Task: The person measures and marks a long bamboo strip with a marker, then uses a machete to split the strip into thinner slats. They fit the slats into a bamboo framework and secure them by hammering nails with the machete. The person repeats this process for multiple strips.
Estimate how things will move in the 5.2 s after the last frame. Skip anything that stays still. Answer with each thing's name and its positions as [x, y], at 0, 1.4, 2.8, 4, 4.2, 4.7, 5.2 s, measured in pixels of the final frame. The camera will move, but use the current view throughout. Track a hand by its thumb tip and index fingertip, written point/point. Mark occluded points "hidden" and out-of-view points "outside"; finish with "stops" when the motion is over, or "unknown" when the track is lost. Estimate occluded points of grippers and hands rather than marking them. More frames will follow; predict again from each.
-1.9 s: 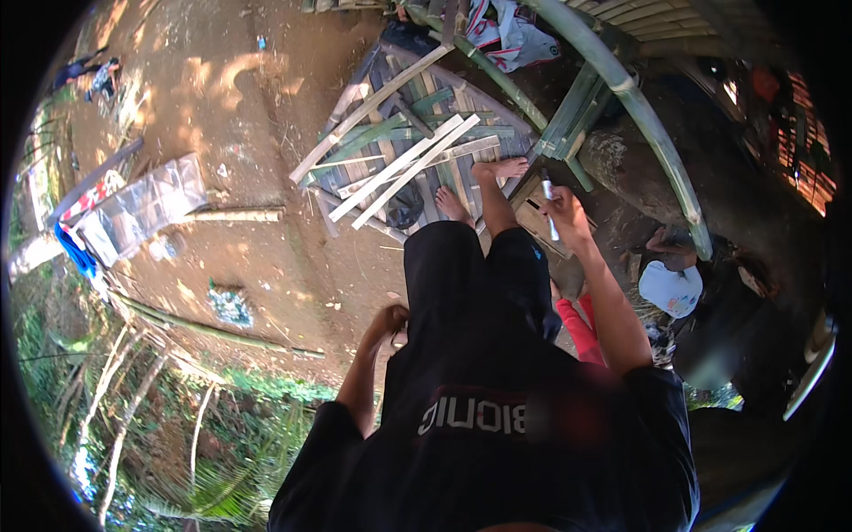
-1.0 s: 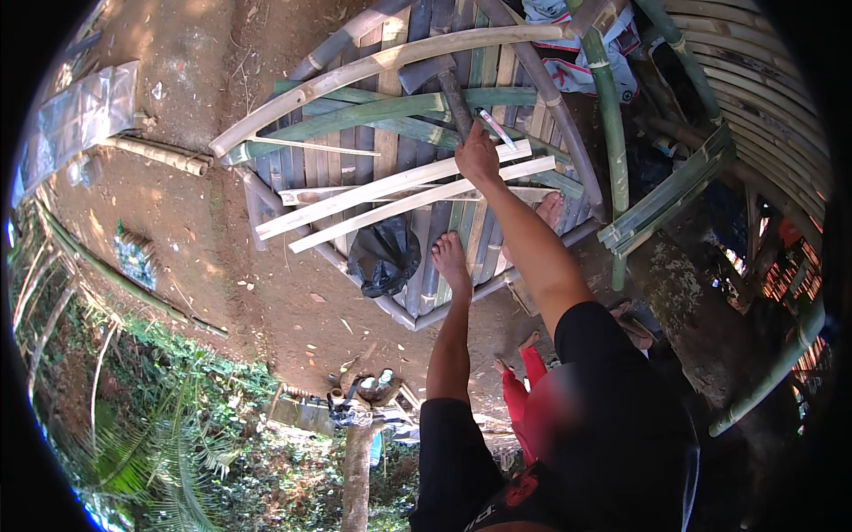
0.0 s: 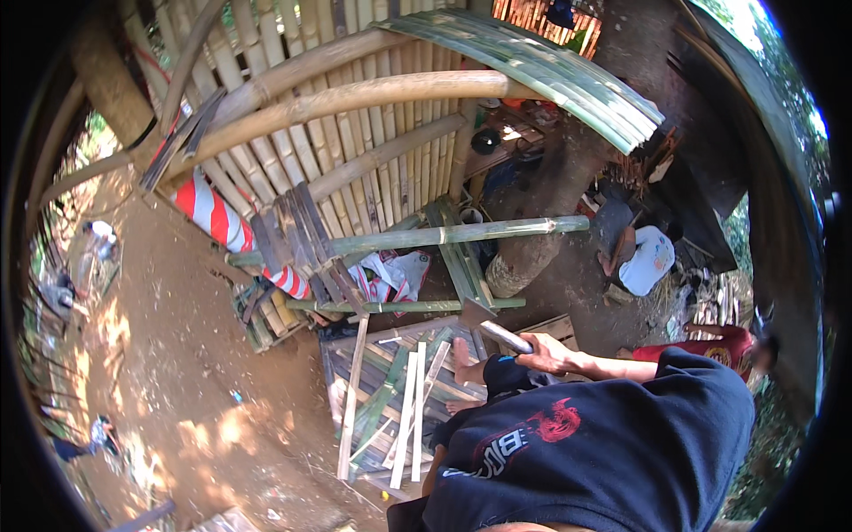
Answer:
hatchet with wooden handle: [493, 329] [513, 320] [515, 303] [600, 218] [598, 173] [581, 154] [568, 139]
small metal nail: hidden hidden [656, 279] [516, 54] [524, 64] [524, 72] [524, 71]
left hand: [448, 414]/[447, 407] [452, 402]/[451, 399] [658, 284]/[662, 276] [509, 57]/[512, 60] [519, 68]/[522, 71] [520, 76]/[524, 78] [521, 77]/[526, 76]
right hand: [519, 361]/[522, 351] [538, 349]/[540, 341] [533, 325]/[536, 320] [568, 191]/[573, 186] [564, 145]/[576, 147] [543, 124]/[562, 122] [535, 112]/[557, 108]

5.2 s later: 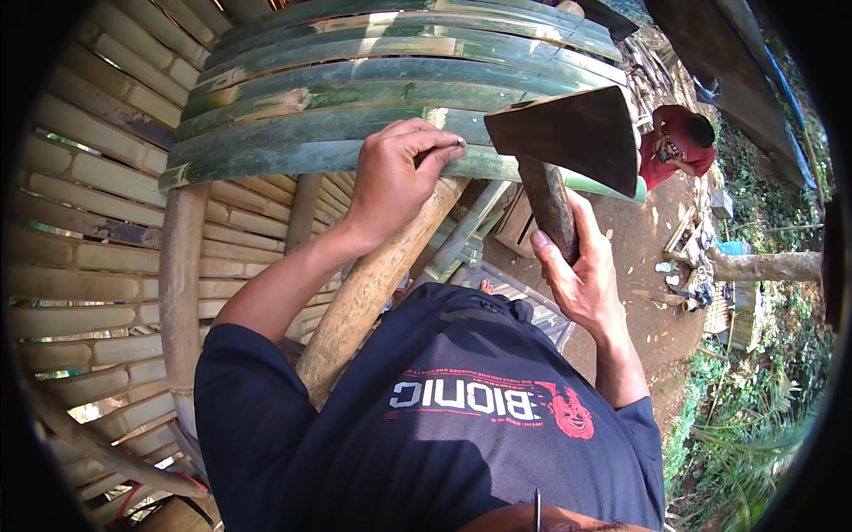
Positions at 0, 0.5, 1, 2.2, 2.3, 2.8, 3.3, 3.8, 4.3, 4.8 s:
hatchet with wooden handle: [546, 173] [518, 157] [543, 141] [537, 164] [521, 156] [551, 132] [663, 114] [531, 150] [579, 133] [682, 193]
left hand: [460, 149]/[461, 138] [462, 150]/[462, 140] [458, 154]/[460, 143] [396, 151]/[395, 144] [395, 151]/[393, 144] [395, 151]/[394, 144] [393, 151]/[394, 145] [397, 151]/[396, 146] [386, 151]/[379, 147] [278, 176]/[263, 143]
right hand: [538, 237]/[550, 192] [535, 223]/[544, 165] [545, 219]/[556, 165] [535, 232]/[549, 179] [538, 230]/[549, 176] [565, 215]/[572, 149] [599, 198]/[606, 137] [540, 220]/[550, 182] [567, 208]/[578, 179] [644, 197]/[656, 190]

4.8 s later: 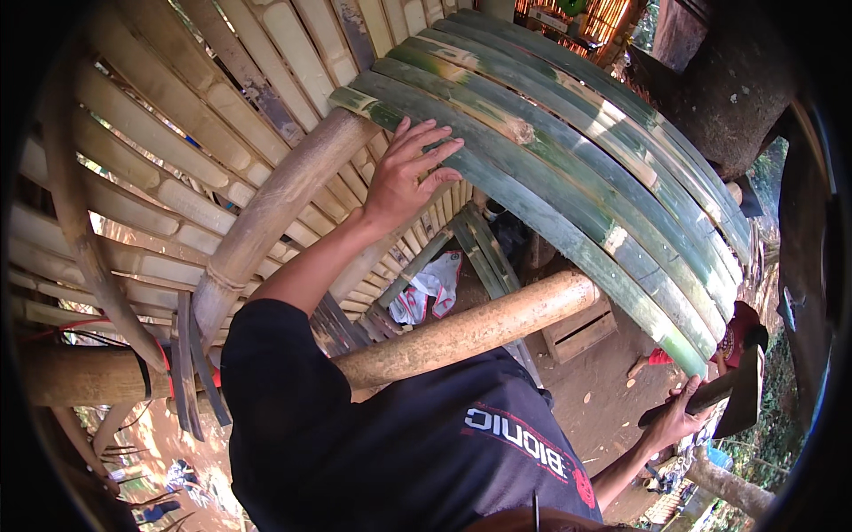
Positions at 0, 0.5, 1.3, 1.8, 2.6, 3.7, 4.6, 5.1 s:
hatchet with wooden handle: [722, 390] [746, 419] [679, 148] [431, 35] [376, 81] [400, 51] [374, 84] [389, 44]
small metal nail: [535, 509] [471, 341] [361, 80] [375, 88] [379, 96] hidden hidden hidden
left hand: [455, 175]/[465, 140] [539, 506]/[546, 487] [356, 85]/[355, 82] [358, 88]/[355, 84] [359, 91]/[356, 89] [429, 178]/[427, 139] [422, 180]/[429, 143] [424, 183]/[431, 140]
right hand: [696, 378]/[706, 376] [724, 392]/[723, 389] [642, 190]/[646, 155] [424, 75]/[446, 62] [379, 89]/[395, 74] [389, 69]/[415, 67] [369, 82]/[395, 78] [376, 62]/[402, 68]

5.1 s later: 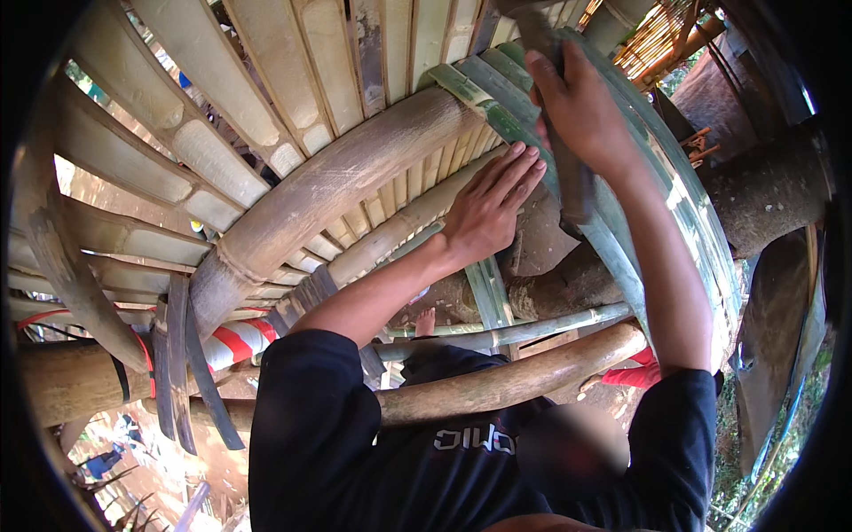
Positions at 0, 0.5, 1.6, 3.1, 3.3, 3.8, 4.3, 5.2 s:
hatchet with wooden handle: [546, 53] [505, 83] [762, 302] hidden hidden hidden hidden [702, 279]
green bamboo slat with pale patches: hidden hidden hidden [408, 413] [408, 413] [408, 413] [408, 413] [403, 489]
green bamboo slat: hidden hidden hidden [425, 401] [425, 401] [425, 401] [425, 401] [385, 490]
left hand: [510, 204]/[539, 166] [511, 205]/[540, 164] [496, 198]/[536, 154] [482, 484]/[487, 482] [474, 483]/[478, 481] [449, 424]/[434, 425] [449, 413]/[436, 407] [432, 489]/[415, 487]
right hand: [528, 66]/[542, 82] [507, 95]/[526, 97] [738, 276]/[750, 246] [563, 441]/[552, 426] [544, 429]/[537, 419] [537, 406]/[538, 392] [537, 408]/[544, 392] [475, 472]/[463, 447]

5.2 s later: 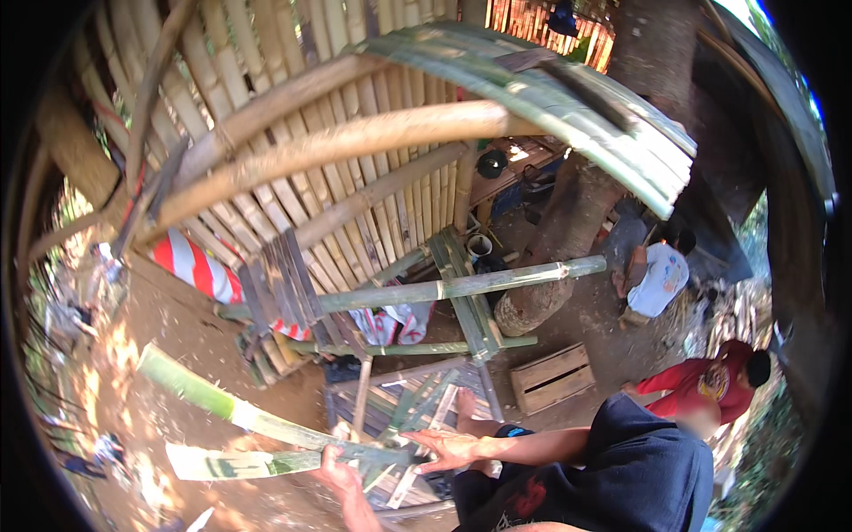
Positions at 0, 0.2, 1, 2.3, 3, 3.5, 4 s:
green bamboo slat with pale patches: [313, 460] [284, 444] [337, 400] [518, 152] [487, 113] [493, 122] [489, 122]
green bamboo slat: [273, 423] [247, 412] [602, 74] [574, 56] stops
left hand: [337, 449]/[315, 440] [303, 416]/[290, 408] [199, 397]/[247, 402] [388, 79]/[389, 77] [383, 72]/[384, 71] [383, 67]/[383, 69] [379, 71]/[378, 77]
right hand: [422, 468]/[407, 430] [432, 436]/[427, 403] [638, 79]/[636, 65] [674, 290]/[671, 265] [665, 262]/[669, 253] [661, 264]/[650, 272] [661, 269]/[647, 279]

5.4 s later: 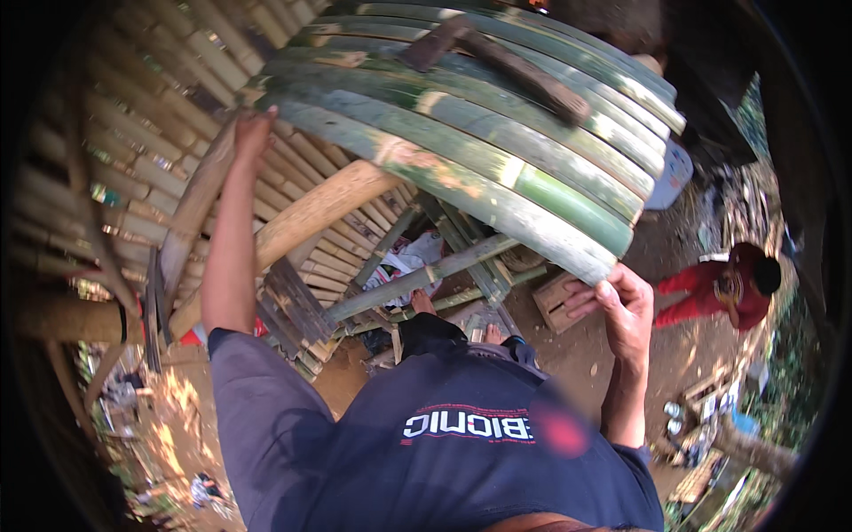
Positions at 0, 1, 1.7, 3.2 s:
hatchet with wooden handle: [490, 53] [490, 53] [475, 47] [608, 266]
green bamboo slat with pale patches: [433, 173] [415, 163] stops
left hand: [268, 105]/[258, 105] [446, 345]/[449, 338] [443, 336]/[446, 330] [390, 122]/[399, 118]
right hand: [601, 283]/[589, 285] [764, 208]/[741, 198] [514, 65]/[530, 47] [568, 323]/[587, 263]

